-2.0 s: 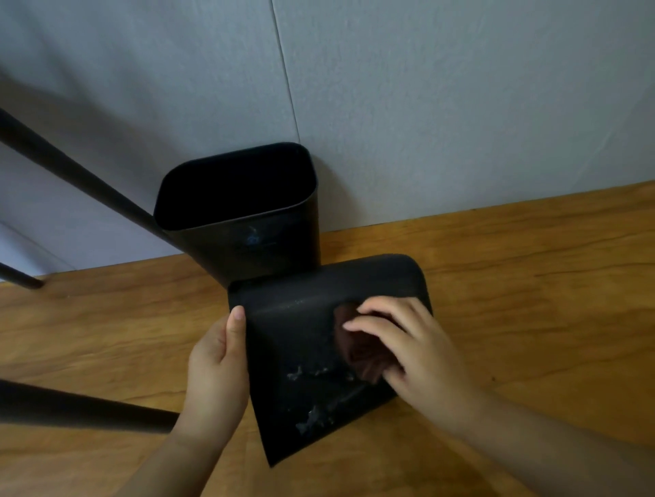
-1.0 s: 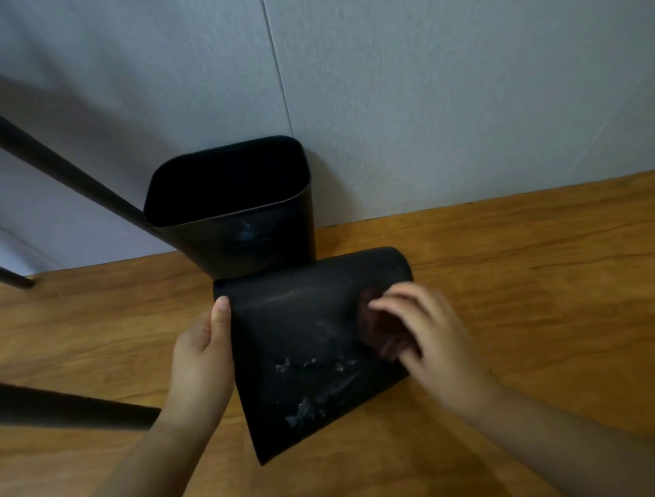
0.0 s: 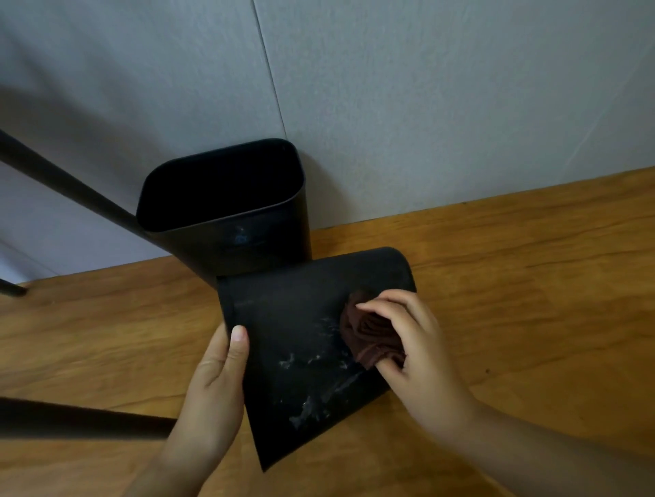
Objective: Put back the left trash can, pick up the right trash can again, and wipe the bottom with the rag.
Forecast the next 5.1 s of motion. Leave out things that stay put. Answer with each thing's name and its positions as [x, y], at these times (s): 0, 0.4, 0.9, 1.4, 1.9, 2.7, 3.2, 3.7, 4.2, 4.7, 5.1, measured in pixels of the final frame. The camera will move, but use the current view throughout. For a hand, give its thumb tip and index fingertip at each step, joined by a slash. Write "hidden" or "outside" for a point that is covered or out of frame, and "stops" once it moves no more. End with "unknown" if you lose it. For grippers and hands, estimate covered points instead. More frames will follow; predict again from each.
black plastic trash can: [309, 343] [317, 334] [312, 329] [308, 331] stops
dark brown rag: [370, 331] [380, 342] [355, 341] [378, 346] [409, 332] [358, 349] [376, 337] [382, 324] [340, 330] [307, 361] [308, 364]
left hand: [245, 321]/[267, 305] [251, 325]/[279, 323] [236, 310]/[275, 317] [235, 311]/[273, 324] [237, 314]/[275, 326] [240, 311]/[279, 323] [239, 312]/[279, 323] [241, 312]/[282, 320] [241, 308]/[289, 318] [240, 311]/[283, 345] [244, 315]/[284, 347]
right hand: [371, 348]/[357, 306] [378, 356]/[365, 315] [366, 359]/[340, 314] [389, 362]/[364, 319] [409, 346]/[398, 301] [368, 364]/[344, 317] [375, 352]/[360, 305] [377, 339]/[371, 293] [338, 347]/[326, 294] [314, 373]/[285, 321] [313, 380]/[283, 328]

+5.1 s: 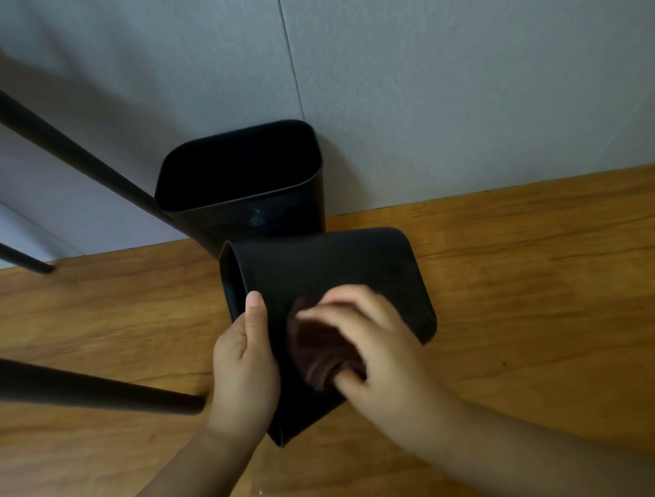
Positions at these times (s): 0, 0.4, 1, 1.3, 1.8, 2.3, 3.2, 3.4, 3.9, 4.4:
dark brown rag: [322, 346] [342, 325] [323, 402] [360, 338] [331, 371] [345, 391] [336, 394] [389, 333] [399, 326] [402, 321]
left hand: [259, 295]/[298, 329] [259, 295]/[295, 331] [253, 295]/[291, 333] [249, 293]/[287, 331] [260, 293]/[293, 347] [272, 323]/[294, 355] [259, 309]/[282, 344] [256, 314]/[282, 340] [250, 308]/[281, 331] [253, 309]/[281, 333]
right hand: [327, 363]/[298, 309] [340, 340]/[321, 291] [339, 404]/[291, 371] [359, 353]/[336, 307] [339, 381]/[304, 338] [358, 395]/[316, 354] [344, 406]/[301, 367] [384, 346]/[367, 303] [393, 339]/[384, 295] [396, 334]/[386, 289]

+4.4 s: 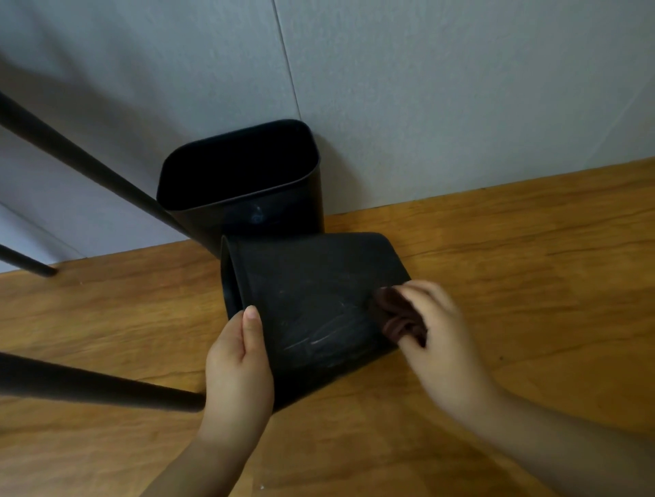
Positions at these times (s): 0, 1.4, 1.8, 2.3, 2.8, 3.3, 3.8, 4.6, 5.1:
black plastic trash can: [313, 309] [308, 317] [306, 319] [308, 310] [309, 309] [305, 312] [299, 321] [291, 327] [293, 330]
dark brown rag: [398, 316] [378, 316] [378, 314] [386, 306] [355, 316] [350, 326] [338, 335] [373, 309] [394, 298]
left hand: [252, 304]/[279, 328] [276, 332]/[306, 335] [305, 346]/[313, 319] [287, 332]/[302, 302] [277, 330]/[310, 319] [289, 335]/[299, 367] [258, 300]/[277, 344] [238, 302]/[267, 334] [235, 303]/[266, 337]
right hand: [392, 328]/[382, 284] [368, 321]/[363, 284] [367, 318]/[366, 280] [377, 318]/[372, 273] [349, 329]/[338, 279] [343, 345]/[335, 289] [332, 358]/[325, 297] [367, 325]/[363, 274] [388, 315]/[385, 264]

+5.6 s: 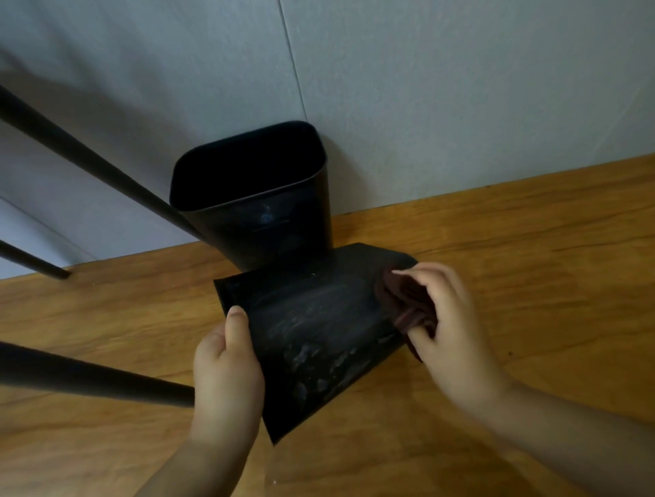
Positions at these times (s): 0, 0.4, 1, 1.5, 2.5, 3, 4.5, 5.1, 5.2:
black plastic trash can: [309, 326] [318, 325] [323, 317] [319, 318] [321, 324] [316, 323] [325, 306] stops
dark brown rag: [405, 302] [370, 322] [328, 342] [360, 328] [443, 270] [421, 287] [355, 369] [353, 317] [315, 378]
left hand: [239, 299]/[270, 319] [251, 290]/[285, 306] [262, 308]/[297, 334] [244, 293]/[279, 324] [242, 302]/[264, 339] [234, 294]/[264, 329] [254, 301]/[282, 341] [257, 297]/[282, 339] [258, 295]/[280, 344]
right hand: [398, 320]/[394, 273] [367, 338]/[352, 289] [331, 360]/[307, 305] [360, 345]/[339, 295] [437, 277]/[442, 239] [413, 297]/[415, 253] [360, 375]/[327, 336] [357, 336]/[331, 284] [329, 376]/[288, 340]

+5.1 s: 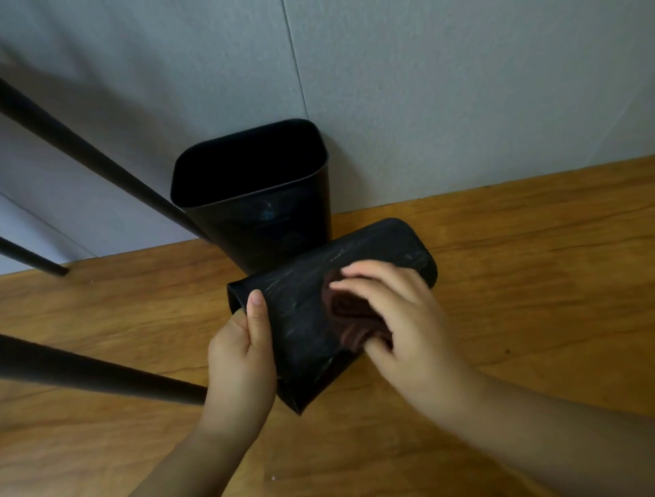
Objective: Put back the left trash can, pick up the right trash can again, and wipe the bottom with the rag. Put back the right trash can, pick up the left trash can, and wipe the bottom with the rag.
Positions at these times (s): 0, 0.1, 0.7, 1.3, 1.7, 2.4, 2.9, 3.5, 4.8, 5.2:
black plastic trash can: [327, 300] [329, 301] [335, 305] [329, 306] [330, 307] [321, 301] [328, 289] [326, 289] [264, 300] [300, 293]
dark brown rag: [354, 313] [317, 372] [354, 390] [441, 268] [436, 259] [393, 292] [348, 322] [351, 351] [466, 245] [512, 239]
left hand: [259, 292]/[283, 335] [260, 290]/[282, 339] [253, 292]/[276, 338] [254, 293]/[278, 336] [254, 292]/[279, 337] [247, 278]/[277, 321] [280, 299]/[300, 308] [261, 290]/[285, 305] [333, 272]/[316, 296] [394, 271]/[382, 276]
right hand: [358, 332]/[332, 280] [330, 371]/[290, 334] [358, 387]/[327, 357] [435, 281]/[431, 242] [432, 273]/[432, 233] [392, 307]/[376, 261] [346, 345]/[325, 285] [354, 361]/[328, 313] [446, 234]/[458, 188] [492, 224]/[522, 175]

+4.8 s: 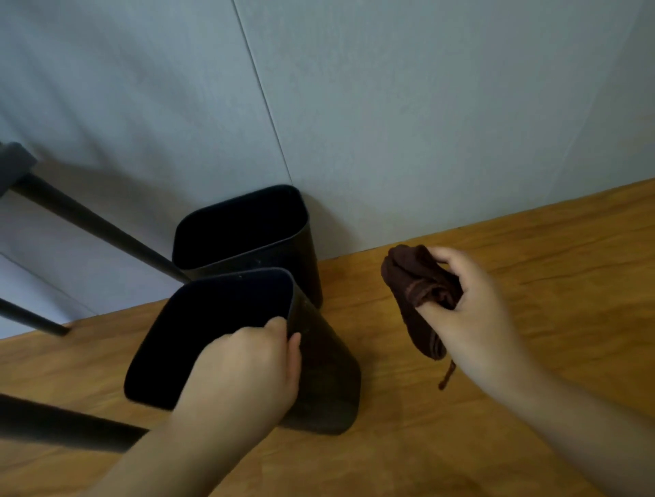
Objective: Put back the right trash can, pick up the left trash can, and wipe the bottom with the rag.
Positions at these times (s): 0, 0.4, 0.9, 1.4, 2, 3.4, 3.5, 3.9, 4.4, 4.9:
black plastic trash can: [251, 354] [284, 343] [292, 350] [289, 311] stops
dark brown rag: [420, 294] [453, 288] [456, 284] [452, 227] [398, 184] [250, 44] [264, 45] [268, 86] [297, 72] [265, 71]
left hand: [309, 324]/[297, 345] [367, 317]/[359, 322] [405, 309]/[378, 332] [468, 219]/[431, 176] [317, 149]/[368, 152] outside outside [204, 39]/[259, 6] outside outside
right hand: [403, 285]/[408, 247] [437, 276]/[454, 237] [445, 268]/[457, 239] [488, 205]/[457, 186] [476, 127]/[457, 124] outside outside [316, 31]/[278, 15] outside outside

